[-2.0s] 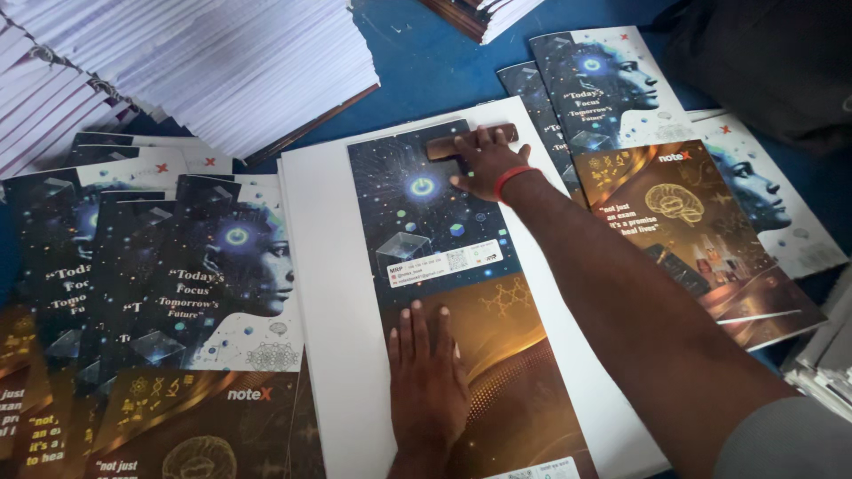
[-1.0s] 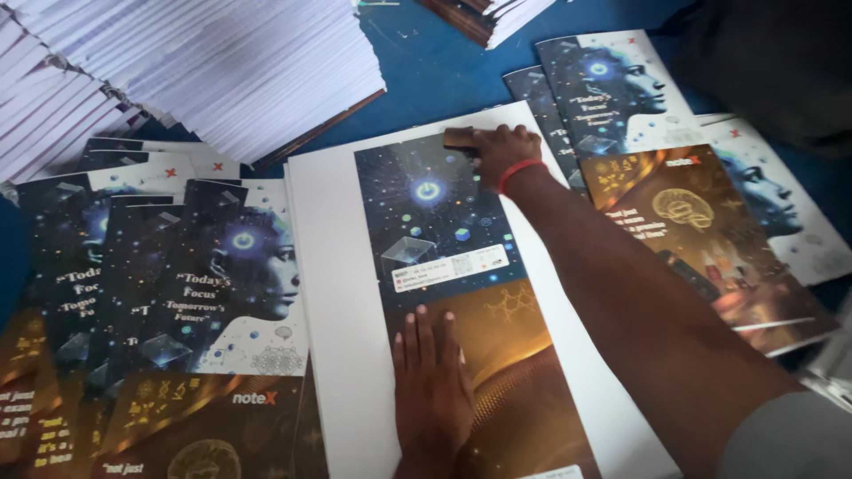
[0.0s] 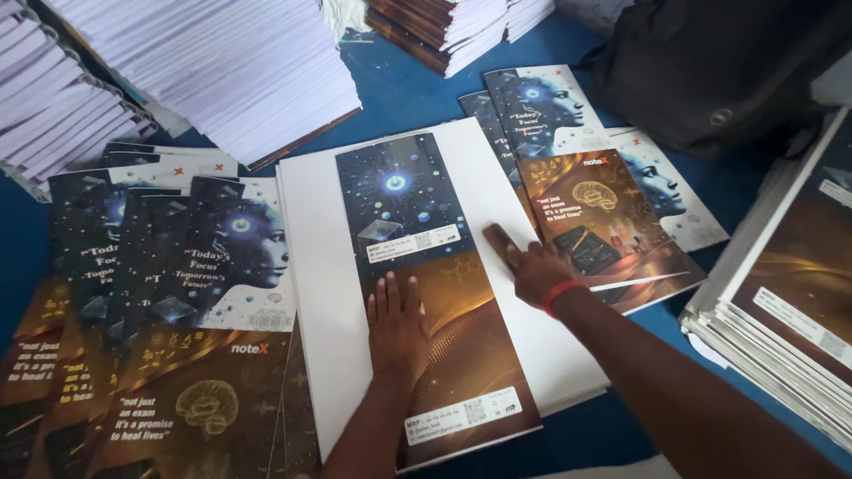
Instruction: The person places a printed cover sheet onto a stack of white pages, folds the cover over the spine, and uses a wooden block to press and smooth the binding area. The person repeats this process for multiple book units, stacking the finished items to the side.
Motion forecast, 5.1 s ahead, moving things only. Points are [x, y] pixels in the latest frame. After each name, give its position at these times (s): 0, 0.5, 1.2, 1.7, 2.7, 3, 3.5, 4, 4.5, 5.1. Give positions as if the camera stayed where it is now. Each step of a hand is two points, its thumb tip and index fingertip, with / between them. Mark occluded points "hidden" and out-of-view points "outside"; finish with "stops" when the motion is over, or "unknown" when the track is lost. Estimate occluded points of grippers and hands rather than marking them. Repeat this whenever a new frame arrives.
wooden block: [510, 253] [569, 329] [657, 416] outside stops
printed blue and brown cover sheet: [426, 273] [425, 276] [436, 267] [441, 270] [614, 166] [593, 174] stops
printed blue and brown cover sheet: hidden hidden hidden hidden [435, 296] [435, 296] [435, 296] [437, 298] [452, 299] [436, 310]
left hand: [421, 310]/[410, 277] [458, 352]/[436, 319] [460, 393]/[453, 361] [473, 388]/[453, 353] [447, 378]/[426, 351] [442, 380]/[419, 352] [417, 382]/[386, 352] [422, 387]/[389, 355] [453, 389]/[430, 356] [461, 396]/[441, 354]
right hand: [519, 270]/[510, 251] [568, 331]/[553, 308] [631, 374]/[638, 364] [509, 362]/[515, 344] [633, 199]/[643, 187] [581, 295]/[585, 282] [567, 333]/[579, 304] [567, 303]/[587, 289] [603, 291]/[615, 272] [512, 284]/[497, 271]

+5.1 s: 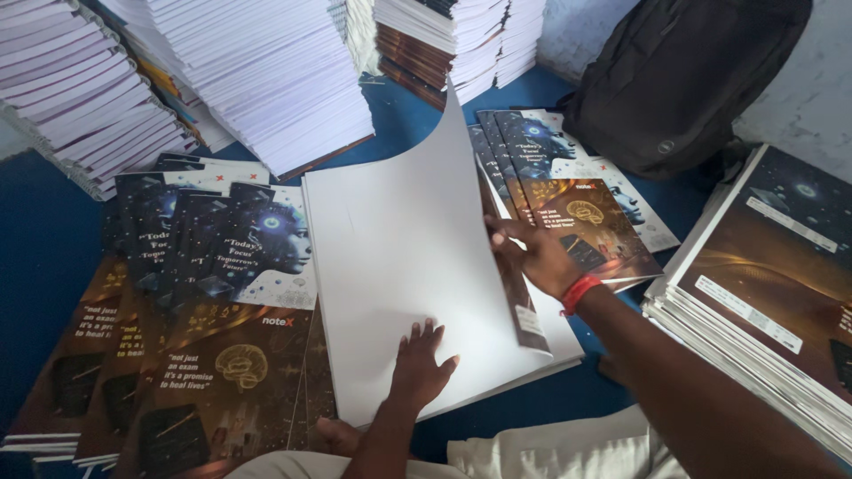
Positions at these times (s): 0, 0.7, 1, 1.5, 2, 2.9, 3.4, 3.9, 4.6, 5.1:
printed blue and brown cover sheet: [439, 273] [455, 266] [464, 257] [447, 251] [438, 257] [425, 262] stops
left hand: [456, 360]/[439, 327] [435, 359]/[431, 325] [427, 365]/[430, 324] [421, 383]/[427, 344] [404, 354]/[406, 343] [390, 292]/[370, 288] [389, 293]/[371, 289] [387, 294]/[370, 291] [398, 289]/[386, 282] [414, 308]/[399, 279]
right hand: [499, 247]/[488, 239] [452, 264]/[480, 182] [444, 269]/[447, 215] [445, 266]/[455, 198] [436, 281]/[432, 213] [409, 279]/[410, 224] [404, 284]/[407, 231] stops

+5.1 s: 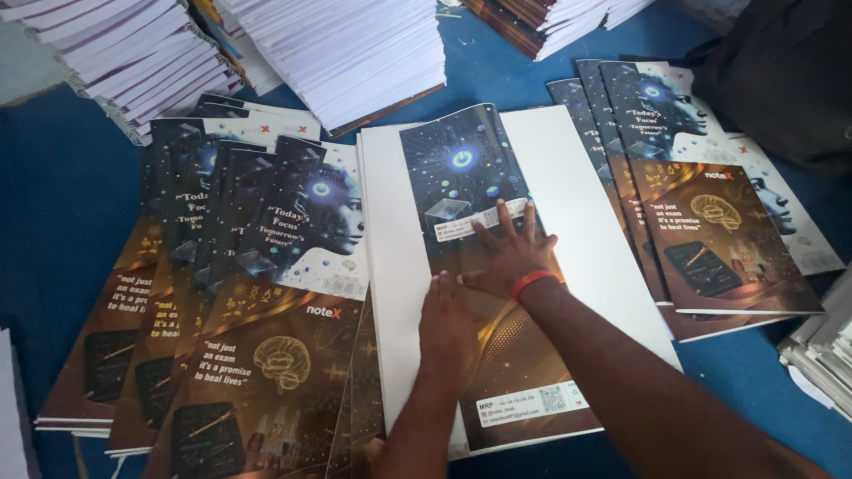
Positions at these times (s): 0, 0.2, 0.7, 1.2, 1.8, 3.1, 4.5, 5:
wooden block: hidden hidden hidden hidden hidden hidden [565, 246] [537, 240]
left hand: [474, 315]/[458, 278] [474, 315]/[461, 273] [481, 332]/[468, 272] [468, 303]/[467, 255] [468, 315]/[466, 255] [478, 333]/[467, 261] [462, 301]/[465, 259] [458, 290]/[464, 260]
right hand: [462, 284]/[476, 222] [461, 282]/[474, 222] [479, 285]/[480, 227] [518, 310]/[516, 257] [574, 348]/[579, 304] [720, 426]/[708, 399] [568, 279]/[561, 275] [553, 250]/[543, 241]

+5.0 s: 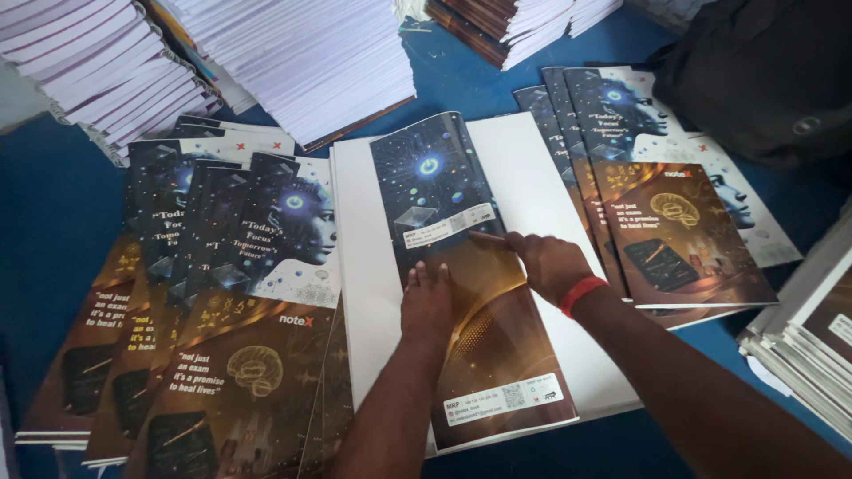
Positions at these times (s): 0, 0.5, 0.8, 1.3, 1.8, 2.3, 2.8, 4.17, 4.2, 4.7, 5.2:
wooden block: [506, 242] [493, 239] [499, 235] [497, 240] [498, 245] [501, 254] [503, 269] [524, 323] [525, 324] [526, 343] [535, 356]
left hand: [437, 295]/[441, 265] [443, 305]/[442, 265] [443, 307]/[441, 269] [443, 298]/[451, 268] [466, 310]/[452, 269] [447, 303]/[450, 266] [452, 302]/[449, 264] [443, 292]/[454, 259] [443, 298]/[453, 261] [445, 326]/[453, 265] [441, 299]/[453, 264]
right hand: [522, 251]/[513, 243] [506, 248]/[494, 232] [500, 252]/[495, 238] [496, 248]/[485, 238] [494, 254]/[487, 243] [504, 267]/[494, 253] [510, 274]/[499, 266] [530, 332]/[511, 320] [531, 335]/[512, 321] [537, 353]/[519, 337] [544, 363]/[529, 359]

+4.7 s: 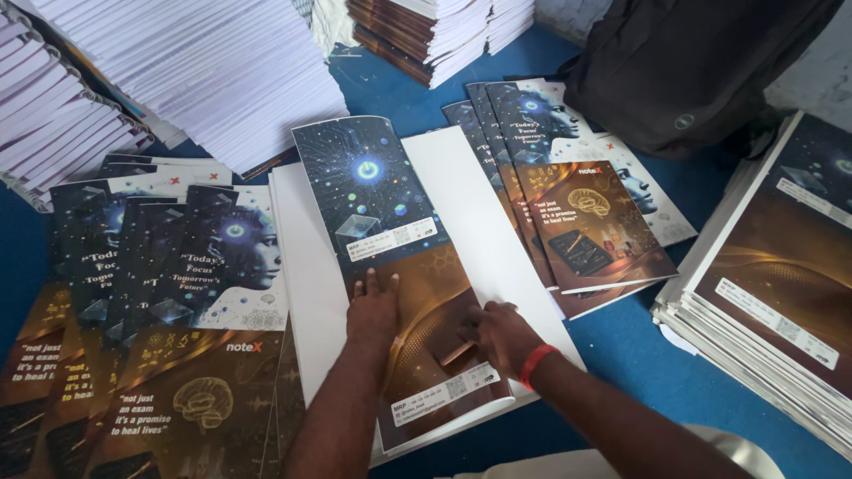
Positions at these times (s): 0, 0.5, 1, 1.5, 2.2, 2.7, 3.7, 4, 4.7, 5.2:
wooden block: [469, 339] [477, 351] [485, 374] [490, 388] [491, 399] [484, 339] [466, 318] [459, 305] [454, 280] [449, 267]
left hand: [393, 333]/[397, 273] [389, 308]/[398, 272] [388, 309]/[397, 272] [390, 329]/[394, 277] [394, 340]/[396, 274] [393, 340]/[396, 274] [403, 377]/[395, 285] stops
right hand: [479, 348]/[461, 335] [485, 356]/[472, 354] [489, 382]/[482, 379] [492, 383]/[483, 383] [505, 395]/[488, 400] [497, 367]/[475, 345] [455, 367]/[448, 318] [447, 351]/[442, 302] [440, 324]/[436, 279] [434, 310]/[431, 266]

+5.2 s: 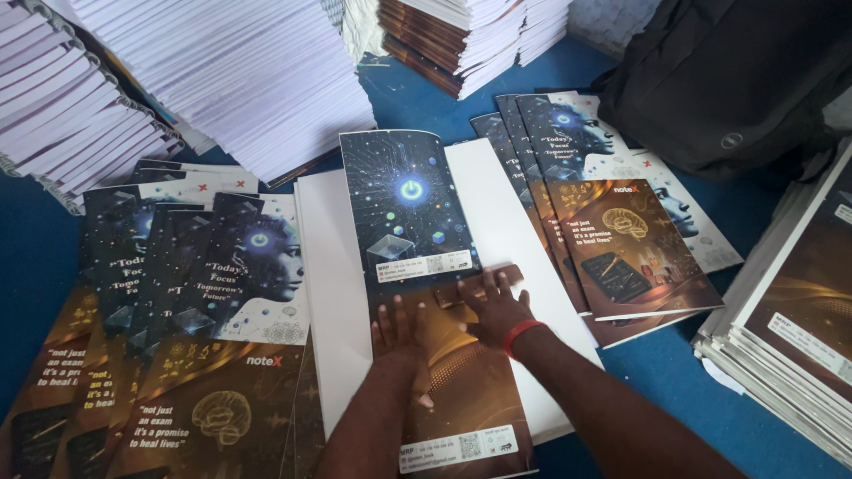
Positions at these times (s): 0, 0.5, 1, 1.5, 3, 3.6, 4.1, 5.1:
wooden block: [478, 285] [476, 280] [472, 268] [470, 259] [462, 224] [459, 211] [458, 211] [458, 185]
right hand: [462, 330]/[459, 283] [458, 326]/[457, 278] [455, 313]/[455, 266] [452, 302]/[453, 258] [441, 262]/[444, 222] [438, 246]/[442, 211] [432, 246]/[445, 206] [436, 219]/[444, 183]

